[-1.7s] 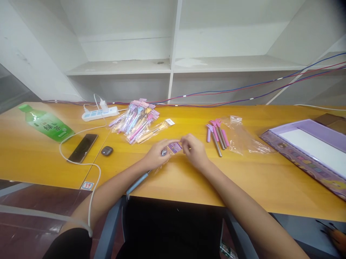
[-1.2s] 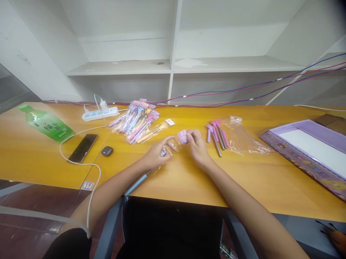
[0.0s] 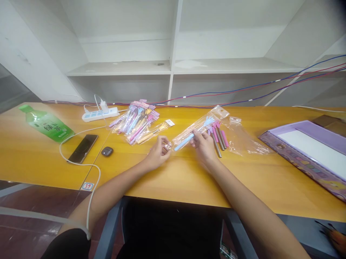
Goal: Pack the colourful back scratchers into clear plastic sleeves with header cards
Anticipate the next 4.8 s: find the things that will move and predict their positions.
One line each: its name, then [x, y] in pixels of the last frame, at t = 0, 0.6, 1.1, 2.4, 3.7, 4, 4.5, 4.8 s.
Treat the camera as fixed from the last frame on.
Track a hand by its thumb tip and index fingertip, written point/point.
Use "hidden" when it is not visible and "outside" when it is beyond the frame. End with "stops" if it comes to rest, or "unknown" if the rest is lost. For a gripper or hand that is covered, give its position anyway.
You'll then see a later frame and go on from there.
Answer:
blue back scratcher with metal shaft: [197, 132] [190, 136] [200, 137] [202, 147] [191, 137] [186, 133] [192, 137] [205, 135]
blue handle grip: [183, 143] [173, 139] [187, 141] [184, 155] [174, 145] [172, 142] [175, 146] [181, 146]
clear plastic sleeve: [198, 128] [184, 136] [193, 137] [207, 142] [268, 145] [262, 152] stops
left hand: [173, 152]/[171, 144] [168, 142]/[167, 142] [174, 149]/[172, 145] [175, 159]/[176, 160] [166, 145]/[164, 155] [167, 146]/[165, 152] [174, 150]/[169, 155] [177, 148]/[169, 160]
right hand: [194, 130]/[194, 133] [210, 126]/[199, 126] [221, 125]/[210, 126] [220, 131]/[215, 128] [251, 109]/[256, 114] [185, 134]/[193, 141] [178, 136]/[188, 148] [188, 134]/[197, 146]

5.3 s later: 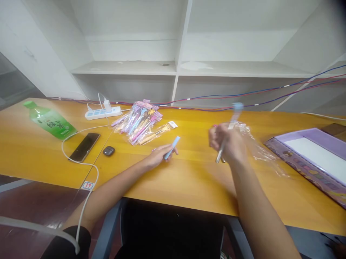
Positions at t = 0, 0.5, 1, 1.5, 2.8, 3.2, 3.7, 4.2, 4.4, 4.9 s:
blue back scratcher with metal shaft: [228, 134] [184, 149] [175, 143] [210, 138] [211, 144] stops
blue handle grip: [172, 147] [180, 151] [174, 142] hidden [206, 143] stops
yellow back scratcher with metal shaft: [158, 132] [158, 132] [158, 132] [159, 132] [155, 166] stops
yellow handle grip: [147, 139] [147, 139] [149, 138] [151, 137] [141, 179] stops
clear plastic sleeve: [157, 133] [157, 133] [157, 133] [158, 132] [151, 172] [151, 174] stops
purple header card: [172, 124] [172, 124] [172, 124] [171, 125] [174, 146] [174, 147] [175, 151] [176, 150] stops
left hand: [174, 145]/[176, 154] [176, 155]/[177, 154] [152, 136]/[155, 134] [150, 139]/[150, 134] [174, 150]/[172, 148] [174, 153]/[175, 150] [174, 158]/[176, 156] [172, 156]/[179, 145] [170, 155]/[178, 143] [170, 155]/[176, 142]
right hand: [222, 129]/[223, 137] [179, 140]/[182, 148] [177, 148]/[178, 145] [205, 137]/[206, 133] [176, 149]/[184, 161] [176, 150]/[176, 148] [179, 151]/[178, 152] [186, 145]/[181, 147] [181, 147]/[178, 149] [178, 149]/[178, 148]

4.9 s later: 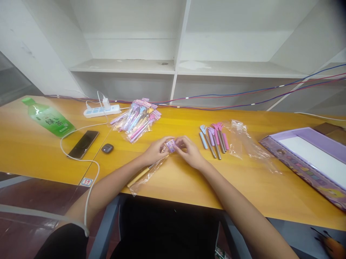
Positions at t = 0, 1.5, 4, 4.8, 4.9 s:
yellow back scratcher with metal shaft: [152, 165] [189, 133] [190, 140] stops
yellow handle grip: [138, 177] [178, 149] [172, 138] [175, 147] [174, 148]
clear plastic sleeve: [149, 171] [191, 132] [268, 129] [254, 156] [254, 156]
purple header card: [171, 146] hidden [154, 148] stops
left hand: [168, 151]/[175, 139] [174, 154]/[178, 145] [161, 136]/[155, 140] [173, 152]/[171, 150] [173, 152]/[170, 153]
right hand: [176, 146]/[176, 145] [184, 137]/[183, 139] [272, 110]/[275, 111] [178, 137]/[186, 147] [177, 138]/[185, 148]

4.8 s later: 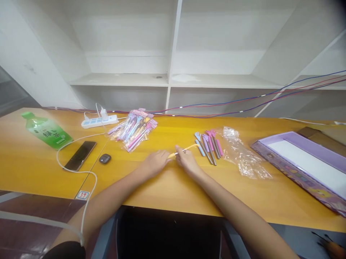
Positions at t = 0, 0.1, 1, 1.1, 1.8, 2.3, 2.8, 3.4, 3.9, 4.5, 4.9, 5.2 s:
yellow back scratcher with metal shaft: [187, 149] [188, 149] [249, 147] [258, 146] [171, 163] [193, 139] [192, 138] [197, 144] stops
yellow handle grip: [172, 155] [171, 156] [168, 157] [165, 156] [166, 152] hidden hidden [198, 149] stops
pink back scratcher with metal shaft: hidden hidden hidden hidden hidden hidden hidden [168, 151] [148, 171] stops
clear plastic sleeve: hidden hidden hidden hidden hidden hidden hidden [170, 151] [146, 175] [149, 176] [145, 179] [146, 177]
purple header card: hidden hidden hidden hidden hidden hidden hidden [185, 138] [165, 150] stops
left hand: [171, 160]/[169, 159] [171, 160]/[168, 161] [167, 155]/[159, 165] [166, 149]/[163, 160] [169, 166]/[173, 146] [140, 141]/[142, 136] [139, 140]/[139, 138] [165, 155]/[168, 147] [165, 152]/[163, 153] [166, 157]/[167, 156] [165, 158]/[166, 148] [166, 154]/[166, 148]

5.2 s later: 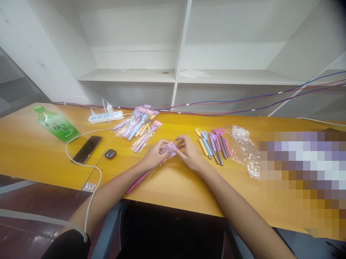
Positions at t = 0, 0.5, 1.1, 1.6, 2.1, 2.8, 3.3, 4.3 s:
pink back scratcher with metal shaft: [152, 168] [152, 169] [154, 165] [186, 138] [195, 137] [198, 149] [194, 137] [200, 150]
pink handle grip: [137, 183] [136, 183] [150, 186] [174, 154] [177, 145] [178, 151] [175, 143] [180, 162]
clear plastic sleeve: [150, 173] [149, 173] [150, 170] [190, 133] [204, 131] [289, 113] [261, 163] [261, 163]
purple header card: [171, 149] [170, 149] [165, 153] stops
left hand: [170, 151]/[170, 145] [169, 147]/[168, 148] [160, 139]/[157, 136] [174, 151]/[173, 147] [169, 151]/[168, 149] [169, 154]/[161, 153] [167, 146]/[162, 148] [185, 158]/[172, 166]
right hand: [173, 151]/[174, 141] [179, 146]/[175, 146] [176, 143]/[174, 145] [181, 139]/[182, 144] [192, 133]/[189, 138] [274, 116]/[272, 118] unknown

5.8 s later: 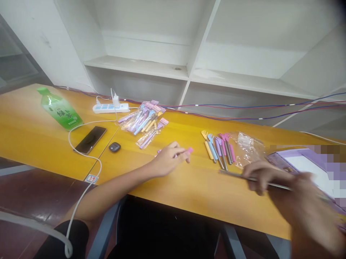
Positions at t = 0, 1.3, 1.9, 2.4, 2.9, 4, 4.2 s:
pink back scratcher with metal shaft: hidden [205, 140] [217, 143] stops
pink handle grip: [188, 152] hidden [195, 145] [184, 141] [188, 135] [210, 147] [210, 147]
purple back scratcher in sleeve with card: hidden [152, 127] [162, 164] [155, 161] [155, 163] [156, 168] [157, 168]
left hand: [191, 151]/[188, 161] [150, 135]/[153, 130] [178, 145]/[174, 141] [176, 141]/[172, 143] [177, 145]/[173, 148] [180, 147]/[179, 150] [180, 149]/[180, 150]

